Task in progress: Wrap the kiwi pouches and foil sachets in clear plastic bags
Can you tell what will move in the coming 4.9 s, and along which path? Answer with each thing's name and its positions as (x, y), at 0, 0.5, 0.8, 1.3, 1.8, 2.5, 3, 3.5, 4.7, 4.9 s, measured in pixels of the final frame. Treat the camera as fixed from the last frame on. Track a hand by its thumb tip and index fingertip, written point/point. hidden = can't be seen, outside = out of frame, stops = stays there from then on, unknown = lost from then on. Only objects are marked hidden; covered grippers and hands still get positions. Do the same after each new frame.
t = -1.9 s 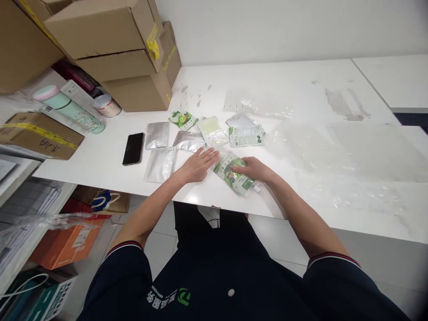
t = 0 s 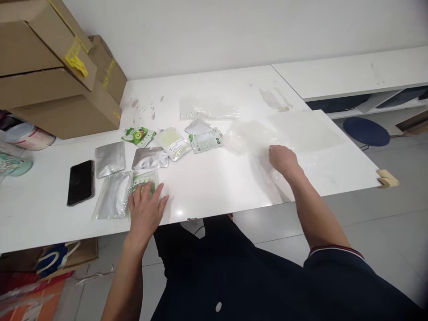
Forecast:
green kiwi pouch in clear plastic wrap: (143, 185) (140, 198) stops
white and green printed kiwi pouch: (205, 140) (205, 140) (205, 140) (205, 140) (206, 141) (210, 175) (199, 201) (198, 200) (198, 176) (198, 175)
clear plastic bag: (261, 145) (243, 116) (215, 150) (195, 178) (191, 184) (189, 186) (191, 180) (189, 177) (187, 165) (187, 165)
left hand: (165, 196)/(161, 185) (186, 174)/(173, 160) (192, 179)/(186, 158) (174, 192)/(156, 182) (170, 199)/(161, 184) (193, 220)/(190, 209) (188, 221)/(190, 215) (187, 219)/(186, 220) (184, 189)/(191, 172) (182, 188)/(190, 172)
right hand: (272, 153)/(270, 151) (273, 119)/(266, 139) (235, 131)/(246, 155) (211, 149)/(203, 140) (212, 151)/(218, 142) (225, 177)/(216, 165) (212, 220)/(202, 194) (220, 211)/(207, 196) (212, 180)/(205, 159) (212, 187)/(204, 161)

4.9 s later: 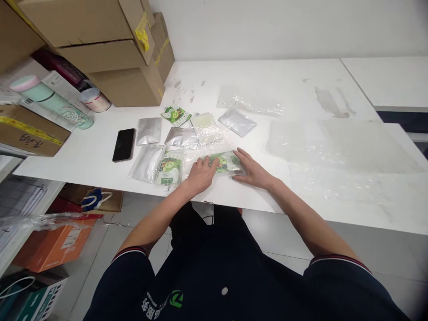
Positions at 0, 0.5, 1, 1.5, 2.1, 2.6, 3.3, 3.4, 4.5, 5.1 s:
white and green printed kiwi pouch: (225, 162) (230, 162) (224, 156) (230, 168) (226, 172) (204, 165) (196, 160) (198, 163) stops
clear plastic bag: (216, 150) (224, 155) (221, 156) (227, 168) (226, 172) (204, 165) (196, 160) (198, 163) stops
clear plastic bag: (311, 143) (311, 143) (311, 143) (311, 143) (311, 143) (311, 143) (300, 143) (300, 131) (255, 162) (276, 154)
left hand: (206, 170)/(217, 158) (216, 164)/(214, 166) (220, 171)/(221, 157) (204, 173)/(220, 159) (219, 166)/(222, 153) (197, 169)/(197, 178) (211, 171)/(211, 160) (218, 167)/(218, 156) (242, 199)/(236, 194) (235, 182)/(235, 190)
right hand: (235, 177)/(234, 150) (237, 165)/(232, 164) (232, 150)/(236, 145) (227, 164)/(228, 163) (232, 168)/(229, 161) (208, 160)/(209, 158) (296, 140)/(290, 142) (304, 127)/(303, 137) (285, 131)/(273, 141) (326, 121)/(307, 128)

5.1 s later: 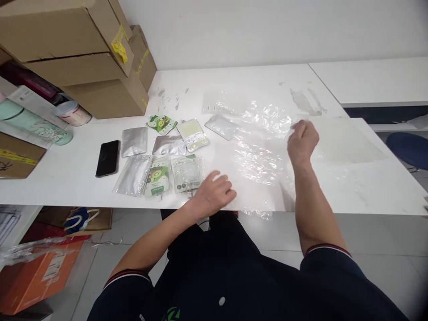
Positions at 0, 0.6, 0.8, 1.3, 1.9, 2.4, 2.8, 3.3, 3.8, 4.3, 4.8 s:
silver foil sachet: (222, 127) (216, 124) (215, 123) (249, 138) (241, 182) (246, 178) (239, 173) (239, 171) (234, 147) (236, 149) (233, 161)
clear plastic bag: (259, 156) (248, 165) (248, 165) (248, 165) (248, 165) (248, 161) (239, 158) (242, 157) (236, 146) (236, 147) (234, 157)
left hand: (224, 186)/(226, 194) (235, 187)/(238, 187) (236, 188)/(238, 187) (230, 187)/(235, 185) (233, 189)/(238, 187) (234, 170)/(232, 176) (223, 163)/(222, 159) (221, 158)/(227, 166) (222, 150)/(216, 148) (218, 157)/(218, 147) (240, 145)/(234, 136)
right hand: (300, 121)/(285, 128) (221, 137)/(224, 124) (220, 132)/(221, 129) (262, 147)/(253, 140) (248, 201)/(243, 179) (257, 176)/(257, 178) (245, 174)/(246, 161) (259, 175)/(246, 168) (244, 143)/(247, 133) (246, 139)/(252, 142) (245, 141)/(256, 141)

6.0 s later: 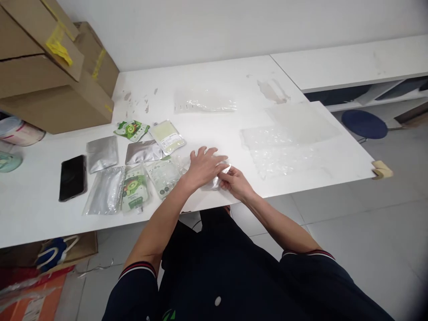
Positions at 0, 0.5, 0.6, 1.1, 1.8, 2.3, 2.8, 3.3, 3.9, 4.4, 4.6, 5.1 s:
silver foil sachet: (213, 177) (203, 176) (202, 177) (203, 181) stops
clear plastic bag: (213, 177) (203, 176) (202, 177) (203, 181) stops
foil sachet with pale green label: (167, 137) (167, 137) (167, 137) (167, 137) (164, 134) (202, 125) (221, 152) (227, 147) (225, 145) (225, 145) (225, 144) (230, 151)
clear plastic bag: (279, 150) (279, 150) (277, 151) (221, 136) (220, 130) (220, 130) (220, 130) (222, 126) (220, 125) (220, 127) (221, 127) (223, 131)
left hand: (224, 165)/(226, 161) (218, 188)/(223, 177) (219, 189)/(223, 178) (218, 189)/(222, 180) (175, 146)/(172, 139) (179, 126)/(183, 121) (202, 152)/(213, 152) (206, 149)/(216, 147) (215, 160)/(215, 139) (215, 161)/(219, 148) (221, 163)/(220, 159) (215, 156)/(217, 159)
right hand: (216, 172)/(218, 172) (262, 154)/(265, 141) (266, 148)/(263, 139) (216, 86)/(213, 87) (222, 160)/(213, 149) (239, 143)/(228, 141) (249, 153)/(236, 148) (243, 149)/(238, 139) (239, 145)/(230, 144) (238, 159)/(230, 151) (237, 160)/(230, 151) (243, 153)/(232, 149)

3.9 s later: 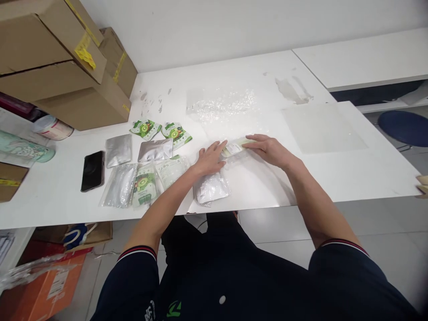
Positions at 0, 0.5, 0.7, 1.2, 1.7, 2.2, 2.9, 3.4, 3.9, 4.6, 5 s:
foil sachet with pale green label: (235, 147) (236, 147) (236, 146) (240, 155) (227, 144) (225, 146) (218, 138) (217, 139) (218, 147) (220, 141) (210, 138)
clear plastic bag: (231, 127) (231, 128) (232, 128) (234, 133) (234, 138) (234, 139) (223, 136) (226, 136) (222, 141) (221, 141) (210, 138)
left hand: (224, 162)/(226, 141) (224, 163)/(229, 151) (230, 166)/(229, 162) (223, 158)/(226, 162) (218, 136)/(212, 141) (208, 142)/(210, 139) (211, 138)/(203, 134) (209, 139)/(208, 130) (228, 128)/(225, 136) (219, 131)/(217, 125) (190, 138)/(189, 132)
right hand: (251, 148)/(241, 147) (248, 163)/(240, 154) (248, 163)/(241, 154) (253, 157)/(242, 152) (235, 140)/(238, 141) (239, 154)/(229, 143) (233, 132)/(228, 130) (228, 148)/(223, 133) (235, 143)/(224, 132) (234, 132)/(225, 130) (210, 126)/(217, 119)

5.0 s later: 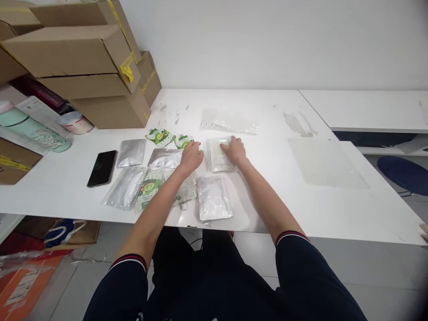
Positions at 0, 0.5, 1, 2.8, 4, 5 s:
clear plastic bag: (231, 122) (227, 120) (258, 121) (264, 175) (267, 173) (265, 156)
green kiwi pouch: (183, 142) (183, 142) (183, 142) (186, 125) (292, 190) (274, 188)
left hand: (202, 151)/(202, 146) (195, 156)/(198, 155) (207, 145)/(209, 151) (180, 124)/(181, 124) (255, 192)/(253, 195) (256, 200)/(259, 194)
right hand: (222, 143)/(229, 137) (238, 129)/(241, 121) (272, 116)/(269, 130) (278, 207)/(269, 194) (296, 202)/(292, 173) (278, 200)/(274, 182)

